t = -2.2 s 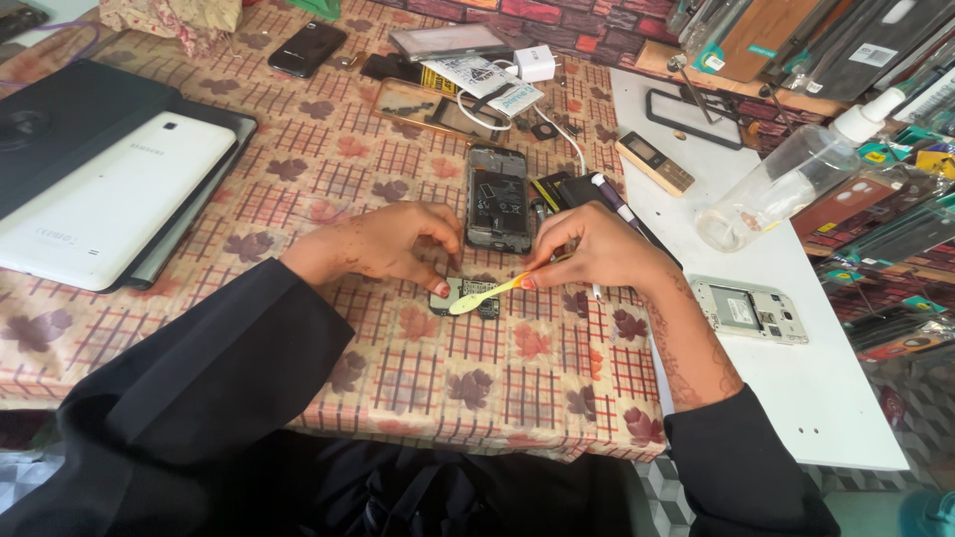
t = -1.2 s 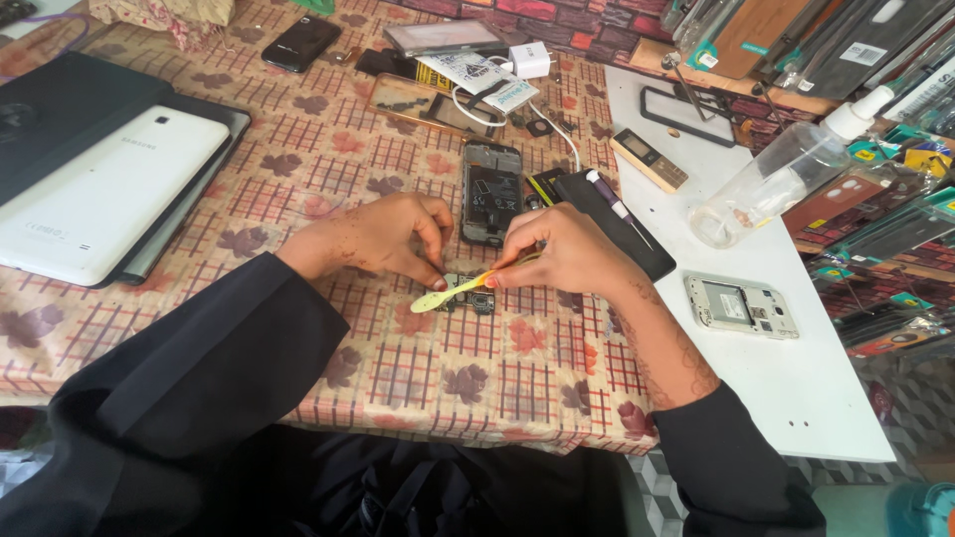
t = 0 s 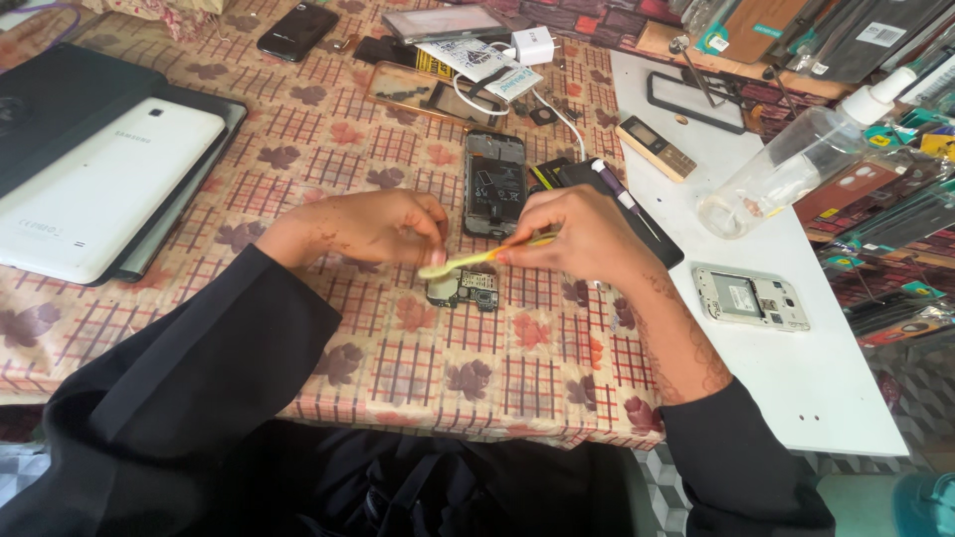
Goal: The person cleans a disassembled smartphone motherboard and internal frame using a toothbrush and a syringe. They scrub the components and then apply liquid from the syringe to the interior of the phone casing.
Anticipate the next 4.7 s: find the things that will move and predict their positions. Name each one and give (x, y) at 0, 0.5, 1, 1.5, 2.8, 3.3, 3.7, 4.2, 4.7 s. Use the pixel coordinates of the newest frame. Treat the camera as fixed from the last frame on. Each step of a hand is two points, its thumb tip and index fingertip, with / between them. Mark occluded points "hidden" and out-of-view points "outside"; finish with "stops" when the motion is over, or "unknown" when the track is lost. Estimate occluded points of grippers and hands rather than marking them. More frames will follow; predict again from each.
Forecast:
yellow toothbrush: (495, 254) (501, 249) (518, 238) (509, 244) (513, 192) (564, 148) (553, 152) (599, 150) (628, 131)
small phone motherboard: (463, 289) (462, 290) (466, 289) (465, 290) (396, 181) (390, 179) (380, 176) stops
open smartphone frame with battery: (495, 185) (495, 185) (495, 185) (495, 185) (494, 190) (494, 229) (499, 228) (489, 220) (501, 209)
left hand: (438, 269)/(435, 261) (425, 316)/(434, 252) (435, 314)/(449, 244) (439, 305)/(446, 237) (386, 181)/(409, 175) (361, 198)/(397, 173) (484, 238)/(457, 163) (490, 221)/(469, 139) (483, 210)/(502, 140)
right hand: (505, 268)/(516, 254) (512, 262)/(521, 249) (528, 247)/(537, 233) (520, 256)/(532, 244) (511, 209)/(502, 206) (548, 175)/(528, 173) (549, 187)/(546, 169) (568, 170)/(565, 173) (554, 171)/(570, 150)

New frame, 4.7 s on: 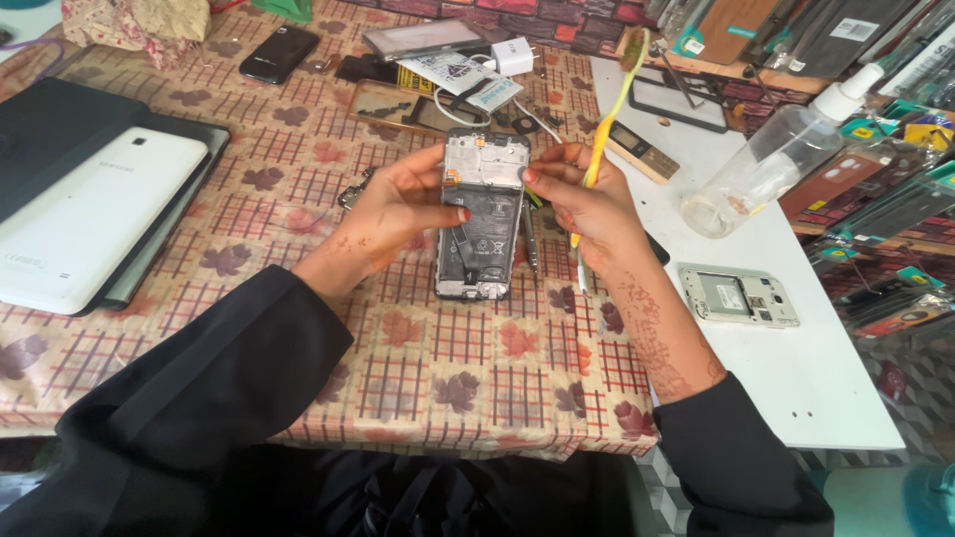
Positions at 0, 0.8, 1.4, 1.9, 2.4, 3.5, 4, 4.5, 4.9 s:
yellow toothbrush: (600, 137) (606, 132) (562, 171) (556, 170) (540, 166) (521, 170) (520, 171) (522, 174) (524, 139)
right hand: (531, 179)/(545, 158) (572, 150)/(559, 152) (555, 180)/(571, 168) (559, 177)/(565, 161) (547, 169)/(552, 154) (526, 179)/(536, 157) (522, 183)/(534, 167) (521, 183)/(531, 166) (525, 155)/(539, 137)

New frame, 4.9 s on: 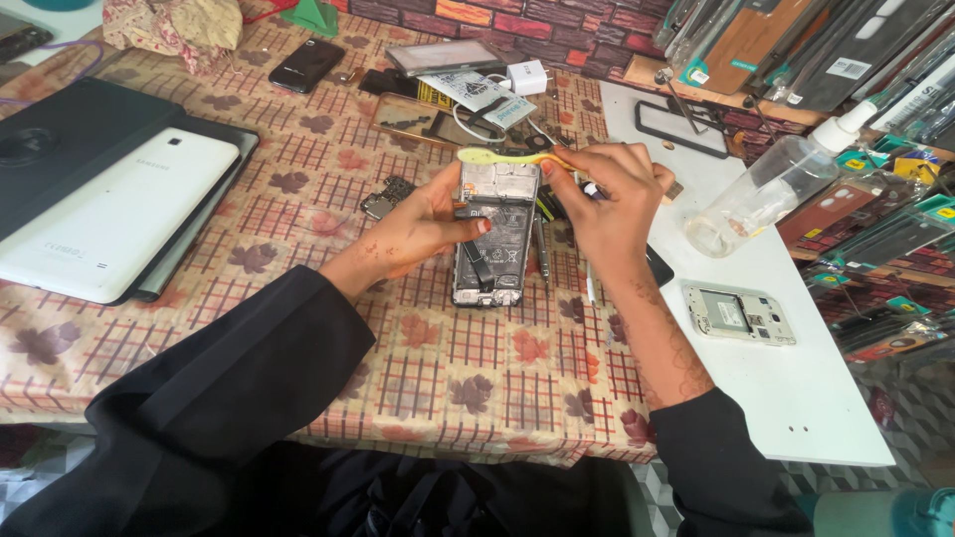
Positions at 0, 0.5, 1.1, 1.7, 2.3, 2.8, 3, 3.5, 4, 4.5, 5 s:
yellow toothbrush: (545, 157) (576, 155) (556, 160) (586, 162) (612, 160) (549, 175) (599, 161) (574, 164) (539, 168) (596, 162) (552, 168)
right hand: (545, 172)/(559, 155) (579, 169)/(592, 151) (556, 172)/(569, 159) (587, 169)/(598, 154) (609, 170)/(622, 155) (558, 189)/(569, 173) (597, 170)/(610, 154) (572, 176)/(587, 165) (540, 185)/(555, 170) (594, 170)/(610, 157) (555, 181)/(565, 165)

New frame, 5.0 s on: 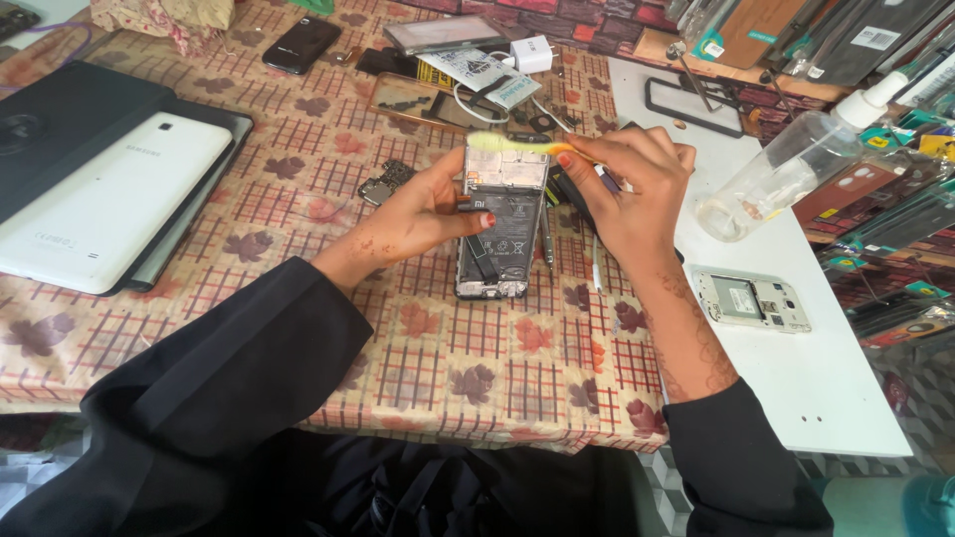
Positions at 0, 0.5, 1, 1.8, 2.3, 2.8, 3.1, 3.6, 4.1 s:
yellow toothbrush: (558, 148) (557, 157) (554, 170) (561, 171) (552, 167) (558, 163) (579, 140) (585, 168) (590, 149)
right hand: (561, 162)/(571, 144) (564, 164)/(575, 152) (559, 172)/(572, 164) (567, 175)/(575, 165) (555, 171)/(570, 158) (560, 166)/(576, 152) (579, 147)/(596, 136) (584, 167)/(601, 158) (588, 158)/(603, 145)

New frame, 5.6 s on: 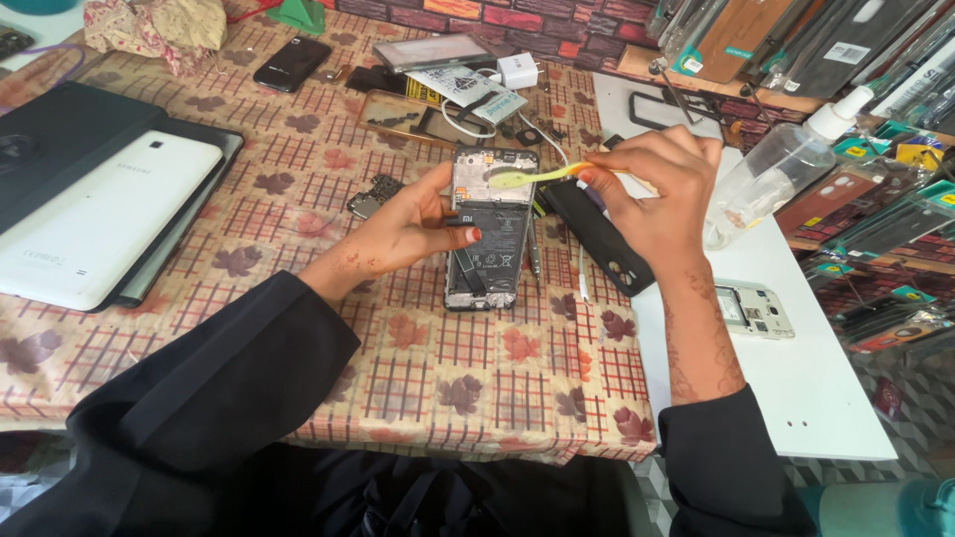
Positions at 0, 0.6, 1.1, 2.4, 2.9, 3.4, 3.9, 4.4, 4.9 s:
yellow toothbrush: (579, 167) (585, 161) (573, 155) (583, 185) (556, 171) (596, 167) (576, 182) (593, 173) (566, 164)
right hand: (580, 168)/(596, 160) (589, 168)/(604, 155) (574, 169)/(592, 150) (586, 185)/(598, 182) (555, 178)/(568, 168) (602, 169)/(614, 162) (582, 180)/(595, 171) (595, 174)/(612, 165) (570, 172)/(581, 161)

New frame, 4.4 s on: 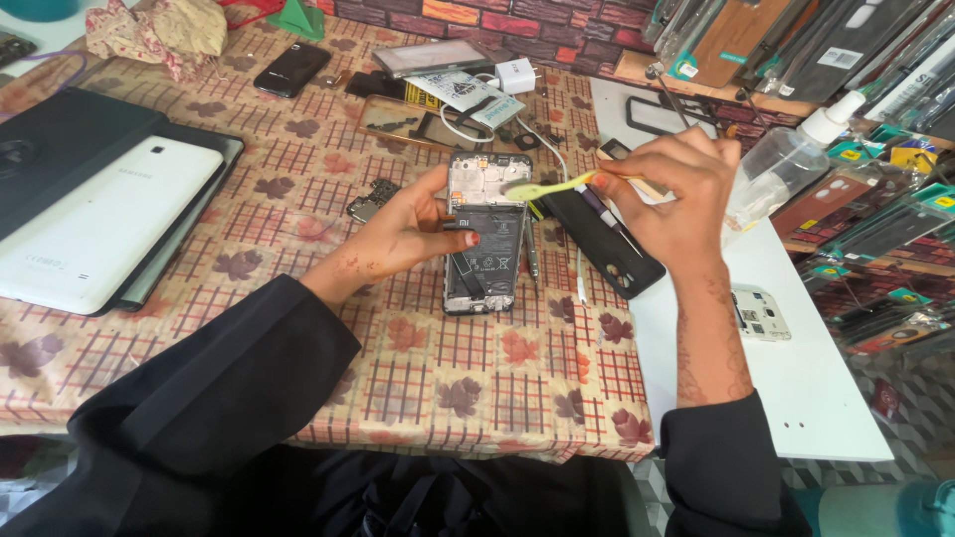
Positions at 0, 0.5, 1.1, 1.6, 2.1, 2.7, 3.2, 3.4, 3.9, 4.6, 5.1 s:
yellow toothbrush: (591, 176) (564, 168) (589, 164) (595, 206) (597, 227) (593, 193) (601, 218) stops
small phone motherboard: (373, 201) (373, 201) (373, 201) (373, 201) (386, 201) (400, 202) (476, 252) (477, 257) stops
open smartphone frame with battery: (485, 234) (484, 235) (480, 234) (469, 264) (474, 316) stops
left hand: (475, 243)/(492, 176) (476, 243)/(491, 179) (471, 237)/(483, 178) (463, 243)/(463, 193) (440, 220)/(445, 192) (385, 221)/(387, 190) (456, 247)/(468, 227) (456, 253)/(458, 235) (454, 255)/(455, 237) (453, 263)/(452, 239) (451, 264)/(449, 241)
right hand: (593, 177)/(610, 169) (569, 175)/(579, 164) (590, 168)/(600, 161) (597, 211)/(610, 211) (596, 233)/(608, 231) (572, 219)/(585, 218) (504, 236)/(493, 217) (502, 239)/(492, 234) (497, 240)/(490, 243) (490, 292)/(492, 251) (488, 289)/(489, 226)

